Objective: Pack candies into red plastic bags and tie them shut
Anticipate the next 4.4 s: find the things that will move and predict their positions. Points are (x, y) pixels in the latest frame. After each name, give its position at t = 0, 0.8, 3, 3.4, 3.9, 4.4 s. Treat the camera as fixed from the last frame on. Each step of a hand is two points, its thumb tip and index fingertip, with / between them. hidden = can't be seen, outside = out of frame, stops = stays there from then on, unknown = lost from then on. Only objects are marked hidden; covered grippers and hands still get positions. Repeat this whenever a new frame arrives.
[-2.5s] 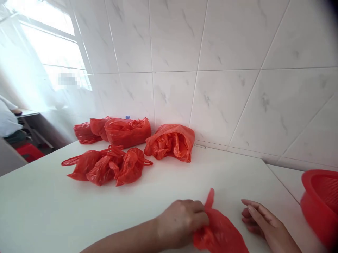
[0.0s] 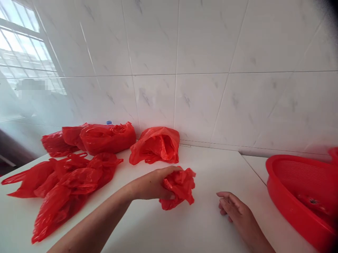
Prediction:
red plastic bag with candies: (162, 179) (214, 189) (199, 208) (204, 209) (211, 219) (207, 209)
right hand: (222, 198)/(218, 196) (227, 197)/(225, 200) (241, 234)/(233, 241) (225, 219)/(216, 213) (234, 241)/(220, 211) (330, 222)/(329, 213)

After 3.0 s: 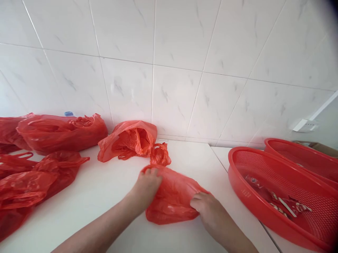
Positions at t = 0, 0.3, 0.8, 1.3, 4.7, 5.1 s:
red plastic bag with candies: (172, 197) (175, 198) (181, 205) (177, 197) (175, 189) (174, 189)
small bunch of red wrapped candies: (254, 182) (254, 182) (254, 182) hidden (264, 179) (191, 175)
left hand: (154, 191)/(162, 189) (152, 194)/(161, 194) (160, 203)/(165, 205) outside/(188, 250) (177, 239)/(184, 242) (175, 238)/(182, 242)
right hand: (204, 212)/(198, 219) (192, 202)/(186, 198) (198, 219)/(190, 196) (259, 190)/(259, 184) (266, 182)/(265, 186) (199, 181)/(195, 162)

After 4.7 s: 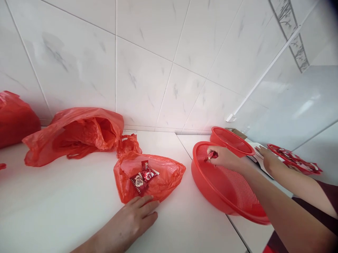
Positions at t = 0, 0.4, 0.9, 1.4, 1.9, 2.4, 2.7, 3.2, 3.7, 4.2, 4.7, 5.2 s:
red plastic bag with candies: (148, 178) (147, 178) (147, 180) (147, 179) (148, 185) (144, 185) (143, 185) (141, 182) (131, 188) (135, 199) (138, 185) (135, 188)
bunch of red and white wrapped candies: (144, 177) (144, 177) (144, 177) (144, 177) (144, 177) (144, 177) (144, 177) (144, 177) (137, 179) (131, 181) hidden hidden
small bunch of red wrapped candies: (212, 155) (162, 163) (153, 187) (153, 187) (153, 187) (153, 187) (153, 187) (153, 187) hidden hidden hidden hidden
red perforated plastic basket: (230, 183) (230, 183) (228, 178) (234, 180) (225, 141) stops
left hand: (152, 219)/(157, 219) (150, 219)/(156, 219) (148, 220)/(157, 220) (147, 223)/(156, 218) (121, 189)/(122, 164) (114, 173)/(115, 164) (110, 172)/(110, 162) (107, 170)/(109, 161) (90, 160)/(90, 161) (110, 175)/(112, 164) (87, 153)/(91, 149) (66, 143)/(64, 148)
right hand: (213, 157)/(212, 160) (171, 166)/(167, 150) (232, 204)/(227, 190) (226, 190)/(222, 179) (175, 175)/(180, 166) (176, 169)/(171, 168) (176, 173)/(175, 170) (177, 168)/(175, 169) (179, 171)/(178, 171) (173, 171)/(179, 164) (194, 156)/(192, 157) (206, 152)/(209, 168)

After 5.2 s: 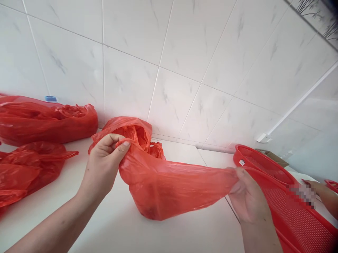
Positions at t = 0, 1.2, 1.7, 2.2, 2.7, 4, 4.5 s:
red plastic bag with candies: (169, 188) (170, 182) (168, 190) (164, 198) (166, 208) (163, 212) (165, 213)
left hand: (129, 142)/(126, 145) (161, 170)/(165, 171) (158, 179)/(165, 173) (160, 178)/(164, 179) (168, 194)/(167, 175) (161, 178)/(156, 186) (159, 189)/(159, 192)
right hand: (236, 170)/(239, 187) (188, 163)/(181, 160) (194, 159)/(189, 162) (167, 188)/(161, 168) (163, 177)/(164, 184) (163, 183)/(162, 178) (168, 186)/(162, 178)

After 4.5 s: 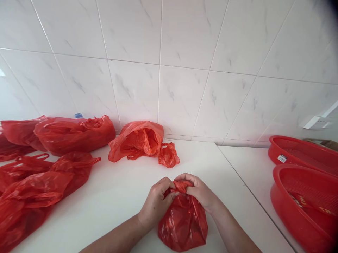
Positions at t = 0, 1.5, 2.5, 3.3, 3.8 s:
red plastic bag with candies: (182, 219) (189, 201) (91, 174) (52, 171) hidden
empty red plastic bag: (168, 155) (168, 155) (168, 155) (169, 154) (189, 171)
left hand: (173, 192)/(173, 196) (183, 200)/(184, 206) (72, 180)/(84, 170) (174, 178)/(177, 161) (184, 191)/(190, 182)
right hand: (182, 190)/(176, 181) (197, 177)/(194, 182) (197, 177)/(192, 178) (189, 179)/(186, 178) (196, 176)/(195, 175)

